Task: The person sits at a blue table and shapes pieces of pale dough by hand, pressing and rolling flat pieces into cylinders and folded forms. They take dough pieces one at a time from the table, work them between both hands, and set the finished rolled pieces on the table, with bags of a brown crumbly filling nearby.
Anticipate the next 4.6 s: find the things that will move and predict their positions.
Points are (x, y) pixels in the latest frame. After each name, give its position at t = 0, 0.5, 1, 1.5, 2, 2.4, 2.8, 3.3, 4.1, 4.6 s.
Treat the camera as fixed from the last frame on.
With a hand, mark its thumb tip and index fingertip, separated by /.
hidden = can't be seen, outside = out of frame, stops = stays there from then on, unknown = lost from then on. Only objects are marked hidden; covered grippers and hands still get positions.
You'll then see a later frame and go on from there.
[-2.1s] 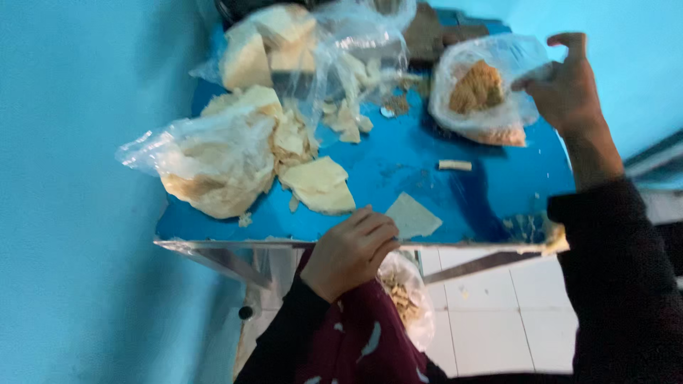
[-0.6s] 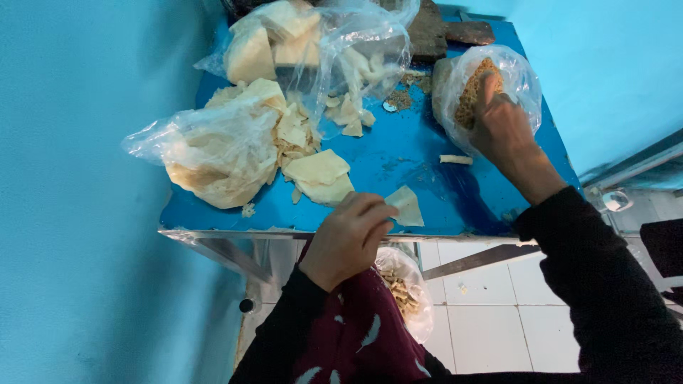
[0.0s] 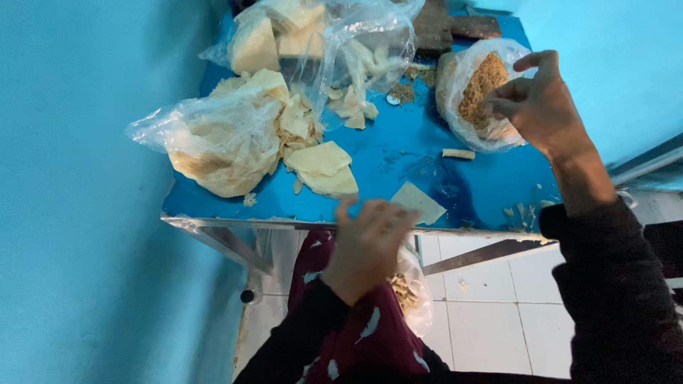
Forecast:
thin pale dough wrapper: (418, 204) (418, 204) (415, 207) (417, 204) (413, 199) (410, 194) (411, 196) (409, 193) (406, 195) (480, 182)
left hand: (401, 229)/(416, 213) (390, 215)/(376, 207) (390, 210)/(378, 211) (395, 220)/(401, 208) (399, 214)/(402, 207) (400, 221)/(402, 212) (394, 203)/(398, 202) (392, 209)/(394, 200) (381, 197)/(362, 164) (344, 207)/(336, 194)
right hand: (484, 97)/(516, 61) (422, 217)/(415, 183) (455, 219)/(461, 175) (445, 214)/(446, 166) (420, 231)/(424, 175) (423, 211)/(416, 158) (420, 201)/(417, 144) (424, 204)/(415, 167) (433, 210)/(415, 166) (345, 176)/(336, 132)

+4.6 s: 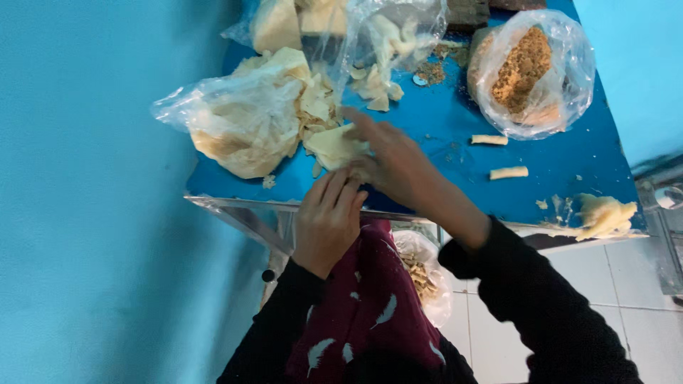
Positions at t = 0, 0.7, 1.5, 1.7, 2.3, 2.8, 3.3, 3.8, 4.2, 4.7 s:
small rolled dough cylinder: (489, 140) (489, 140) (489, 140) (489, 140) (489, 140) (489, 140) (489, 140) (490, 155) hidden hidden
thin pale dough wrapper: (508, 173) (508, 173) (508, 173) (508, 173) (508, 173) (508, 173) (488, 214) (471, 247) (460, 270) hidden
thin pale dough wrapper: (337, 146) (424, 171) (424, 181) (423, 179) (424, 183) (431, 185) stops
thin pale dough wrapper: hidden hidden hidden hidden hidden (475, 122) (349, 184) stops
left hand: (363, 193)/(355, 179) (384, 188)/(381, 176) (417, 218)/(423, 200) (415, 217)/(423, 192) (405, 220)/(419, 202) (409, 220)/(419, 206) (408, 220)/(423, 195) (397, 202)/(404, 184) (389, 204)/(399, 190) (391, 205)/(400, 189)
right hand: (366, 161)/(357, 115) (455, 182)/(453, 156) (435, 189)/(444, 164) (438, 202)/(443, 166) (442, 190)/(447, 163) (490, 106)/(504, 81) (489, 168)/(485, 122) (500, 159)/(499, 117) (489, 288)/(482, 251) (604, 257)/(565, 238)

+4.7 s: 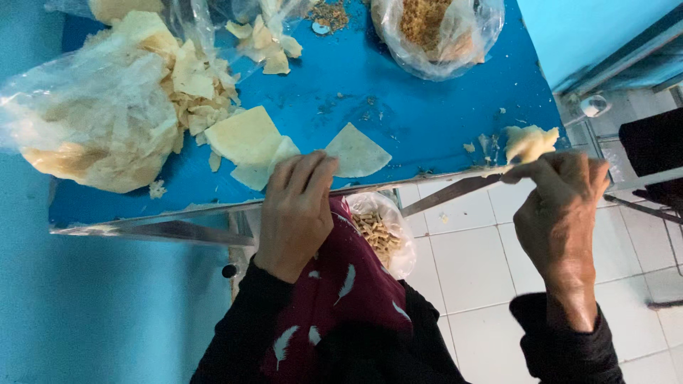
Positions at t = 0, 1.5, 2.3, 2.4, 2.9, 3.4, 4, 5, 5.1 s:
left hand: (328, 178)/(333, 159) (333, 160)/(328, 154) (341, 158)/(328, 158) (341, 157)/(328, 160) (355, 166)/(349, 147) (356, 162)/(360, 153) (354, 165)/(356, 155) (354, 178)/(354, 166) (356, 186)/(351, 159)
right hand: (538, 183)/(502, 173) (414, 10)/outside (413, 172)/(382, 138) (426, 167)/(409, 128) (405, 151)/(402, 98) (385, 176)/(384, 109) (389, 150)/(368, 102) (390, 157)/(375, 113) (393, 164)/(373, 127)

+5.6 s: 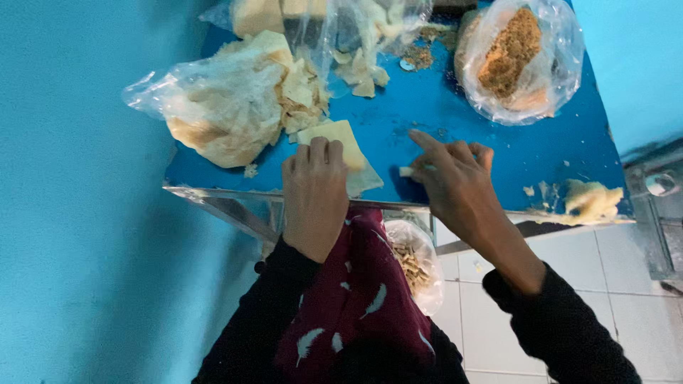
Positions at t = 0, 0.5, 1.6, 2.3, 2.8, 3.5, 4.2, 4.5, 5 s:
thin pale dough wrapper: (361, 179) (403, 169) (429, 180) stops
left hand: (341, 165)/(333, 156) (398, 164)/(393, 158) (419, 214)/(419, 193) (420, 212)/(421, 193) (419, 211)/(415, 198) (411, 187)/(403, 175) (401, 187)/(387, 179) (401, 183)/(391, 181) (413, 191)/(421, 183)
right hand: (416, 179)/(411, 138) (471, 233)/(477, 209) (591, 225)/(553, 212) (483, 185)/(439, 161) (513, 72)/(512, 45) (512, 53)/(543, 15) (472, 214)/(449, 177) (470, 196)/(480, 149) (455, 189)/(466, 142)

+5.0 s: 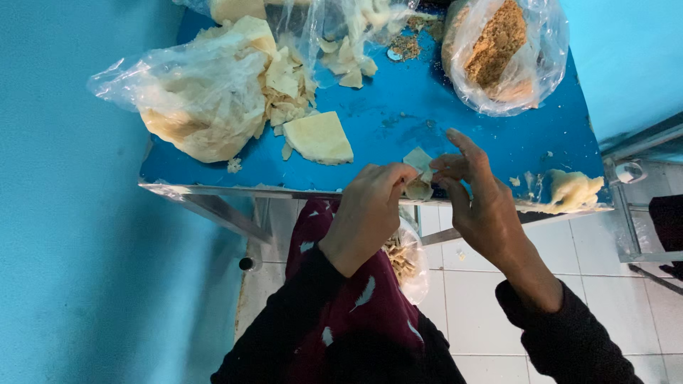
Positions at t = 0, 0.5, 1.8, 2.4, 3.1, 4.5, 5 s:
thin pale dough wrapper: (418, 174) (419, 173) (414, 163) (416, 173) (455, 128) hidden (469, 122)
stack of pale dough wrappers: (319, 139) (319, 139) (319, 139) (319, 139) (328, 136) (459, 176) (419, 66)
left hand: (403, 185)/(410, 177) (409, 190)/(407, 185) (412, 160)/(406, 151) (396, 197)/(396, 190) (336, 144)/(330, 129) (314, 135)/(311, 114) (311, 128)/(312, 116)
right hand: (444, 181)/(454, 135) (425, 214)/(437, 150) (433, 170)/(432, 115) (433, 186)/(435, 145) (453, 127)/(470, 89) (462, 168)/(441, 108) (432, 64)/outside

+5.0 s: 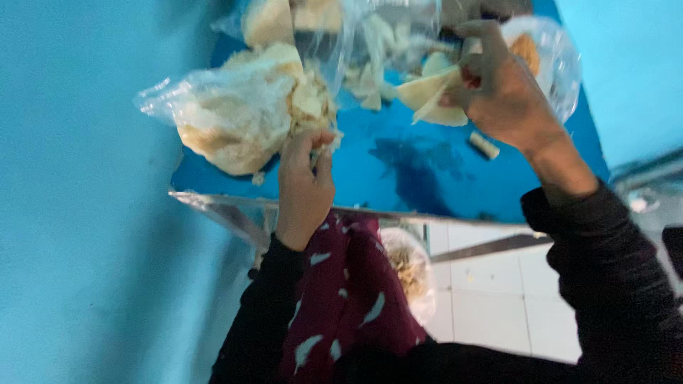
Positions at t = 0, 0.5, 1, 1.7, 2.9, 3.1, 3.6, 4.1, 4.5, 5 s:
stack of pale dough wrappers: (435, 96) (358, 180) (379, 182) (349, 169) stops
thin pale dough wrapper: hidden hidden (390, 153) (431, 196) stops
left hand: (329, 149)/(331, 137) (330, 154)/(331, 142) (372, 195)/(371, 188) (406, 232)/(414, 211) (408, 224)/(415, 212) (406, 225)/(411, 214) (403, 206)/(396, 196) (407, 204)/(393, 197) (405, 202)/(393, 200) (408, 197)/(403, 195)
right hand: (447, 94)/(466, 34) (372, 199)/(365, 143) (407, 150)/(405, 127) (534, 239)/(518, 202) (467, 216)/(418, 192) (491, 209)/(447, 201) (474, 91)/(497, 54) (446, 178)/(463, 147) (484, 230)/(455, 193) (459, 206)/(470, 161)

